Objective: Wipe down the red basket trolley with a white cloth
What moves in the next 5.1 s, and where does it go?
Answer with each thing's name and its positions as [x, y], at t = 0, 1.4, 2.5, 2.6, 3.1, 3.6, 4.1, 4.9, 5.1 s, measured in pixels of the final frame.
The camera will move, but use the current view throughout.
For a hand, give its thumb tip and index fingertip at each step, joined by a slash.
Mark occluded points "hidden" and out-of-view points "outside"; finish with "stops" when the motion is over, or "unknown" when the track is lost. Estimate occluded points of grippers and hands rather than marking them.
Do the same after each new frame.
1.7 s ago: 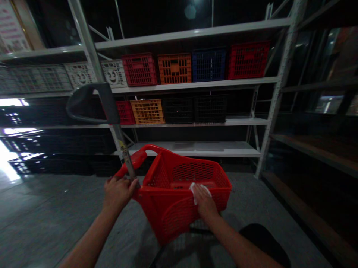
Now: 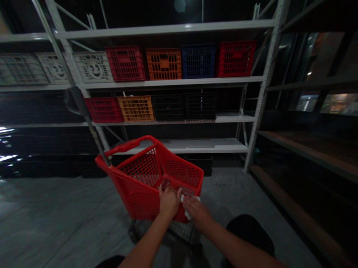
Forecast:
red basket trolley: [157, 186] [159, 189] [162, 191] [162, 192] [162, 197] [163, 196] [163, 196] [160, 196] [158, 197]
white cloth: [190, 203] [198, 194] [198, 195] [197, 200] [186, 185] [187, 215] [183, 197] [173, 201] [168, 210]
left hand: [181, 190]/[180, 191] [174, 202]/[173, 210] [191, 215]/[188, 214] [194, 218]/[189, 220] [179, 231]/[172, 235] [169, 235]/[160, 240] [160, 226]/[157, 234] [143, 230]/[141, 240] [137, 231]/[134, 241]
right hand: [192, 213]/[182, 203] [197, 207]/[193, 196] [202, 202]/[195, 193] [203, 211]/[197, 198] [190, 194]/[184, 184] [193, 239]/[184, 225] [185, 211]/[178, 200] [174, 216]/[170, 202] [171, 220]/[163, 214]

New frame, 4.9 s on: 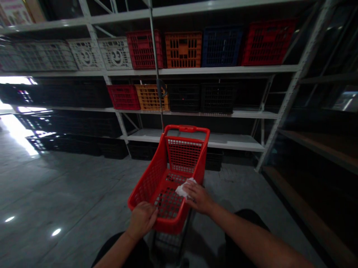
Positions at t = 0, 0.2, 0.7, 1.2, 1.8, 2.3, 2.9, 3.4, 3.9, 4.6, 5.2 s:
red basket trolley: [172, 182] [171, 183] [174, 176] [172, 182] [175, 185] [178, 185] [175, 185] [172, 180] [169, 180] [167, 181] [163, 181]
white cloth: [185, 188] [180, 196] [184, 180] [177, 198] [182, 190] [217, 148] [211, 152] [203, 158] [222, 148] [214, 161] [208, 150]
left hand: [157, 210]/[155, 218] [152, 210]/[149, 218] [173, 198]/[170, 199] [180, 208]/[177, 211] [170, 218]/[164, 221] [163, 217]/[155, 223] [153, 214]/[145, 220] [178, 183]/[175, 175] [191, 169]/[184, 175] [187, 173]/[181, 179] [176, 177]/[170, 183]
right hand: [186, 203]/[182, 190] [182, 206]/[176, 199] [187, 182]/[181, 180] [183, 204]/[177, 199] [186, 198]/[179, 191] [223, 153]/[216, 149] [218, 157]/[211, 152] [206, 166]/[199, 160] [218, 160]/[221, 150] [206, 169]/[215, 161] [214, 150]/[208, 149]

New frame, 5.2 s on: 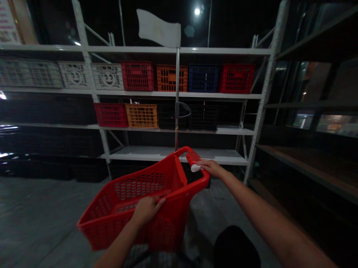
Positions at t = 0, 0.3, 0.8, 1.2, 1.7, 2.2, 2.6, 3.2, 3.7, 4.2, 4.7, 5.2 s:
red basket trolley: [149, 205] [151, 205] [152, 198] [156, 196] [153, 194] [152, 193] [154, 191] [154, 189] [153, 188] [153, 189] [156, 190] [161, 192]
white cloth: [196, 167] [195, 187] [195, 172] [193, 162] [188, 170] [188, 167] [177, 189] [180, 187] [188, 165] [186, 164] [175, 192] [197, 162]
left hand: [164, 198]/[158, 206] [155, 201]/[150, 208] [181, 199]/[179, 195] [187, 198]/[182, 206] [181, 196]/[178, 205] [179, 197]/[176, 206] [176, 192]/[174, 198] [174, 193]/[172, 200] [173, 195]/[171, 204] [169, 198]/[168, 206] [167, 199]/[167, 205] [155, 200]/[154, 207]
right hand: [201, 167]/[196, 167] [202, 181]/[196, 183] [197, 185]/[189, 179] [193, 166]/[190, 163] [194, 178]/[187, 171] [185, 165]/[188, 169] [176, 188]/[180, 191] [182, 188]/[177, 190] [189, 168]/[184, 166] [185, 162]/[187, 167] [174, 206]/[168, 196] [200, 168]/[196, 162]

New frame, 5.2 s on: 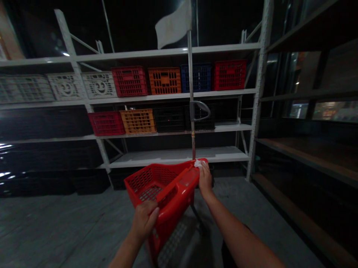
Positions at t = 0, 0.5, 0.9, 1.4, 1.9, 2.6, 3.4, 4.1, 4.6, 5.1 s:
red basket trolley: [164, 199] [164, 199] [154, 200] [153, 204] [152, 201] [152, 202] [156, 203] [160, 201] [165, 201] [167, 199]
white cloth: [199, 164] [201, 166] [180, 180] [179, 190] [189, 182] [189, 189] [184, 174] [179, 161] [176, 164] [175, 181]
left hand: [158, 207]/[159, 215] [142, 211]/[145, 217] [166, 195]/[161, 186] [164, 194]/[159, 189] [161, 192]/[158, 187] [154, 194]/[154, 189] [149, 197]/[151, 190] [146, 195]/[150, 188] [139, 193]/[146, 184] [173, 199]/[168, 205]
right hand: [202, 169]/[198, 164] [204, 168]/[199, 165] [177, 184]/[182, 188] [181, 200]/[176, 193] [195, 186]/[191, 178] [177, 188]/[183, 195] unknown

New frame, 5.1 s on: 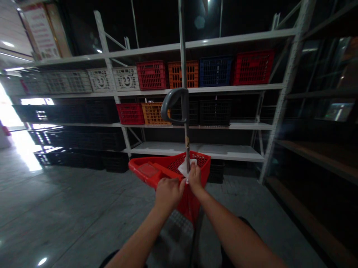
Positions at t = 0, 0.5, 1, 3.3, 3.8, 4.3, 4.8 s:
red basket trolley: [179, 181] [180, 185] [186, 185] [182, 185] [186, 187] stops
white cloth: [187, 167] [182, 185] [168, 179] hidden [168, 181] [189, 181] [187, 182]
left hand: [184, 181]/[179, 186] [166, 189]/[163, 195] [157, 182]/[156, 190] [154, 179]/[152, 186] [153, 175]/[149, 182] [152, 172]/[148, 178] [151, 171]/[147, 177]
right hand: [192, 162]/[188, 170] [186, 183]/[179, 181] [173, 176]/[172, 186] unknown

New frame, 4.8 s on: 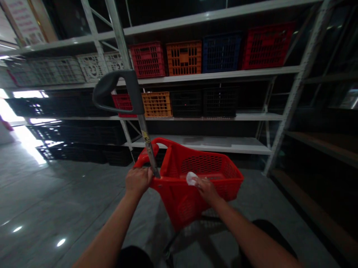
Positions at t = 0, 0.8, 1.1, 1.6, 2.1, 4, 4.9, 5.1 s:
white cloth: [192, 179] [206, 178] [226, 177] [160, 169] [234, 178] [209, 254] [187, 231] [186, 226]
left hand: [152, 169]/[148, 175] [147, 166]/[141, 171] [145, 163]/[138, 170] [144, 165]/[138, 171] [145, 165]/[140, 171] [208, 267]/[208, 252] [189, 226]/[186, 211] [189, 225]/[185, 211]
right hand: [198, 187]/[192, 180] [210, 182]/[207, 180] [233, 182]/[228, 181] [166, 179]/[161, 173] [240, 186]/[232, 180] [190, 152]/[191, 153] [193, 214]/[186, 199] [195, 221]/[194, 207]

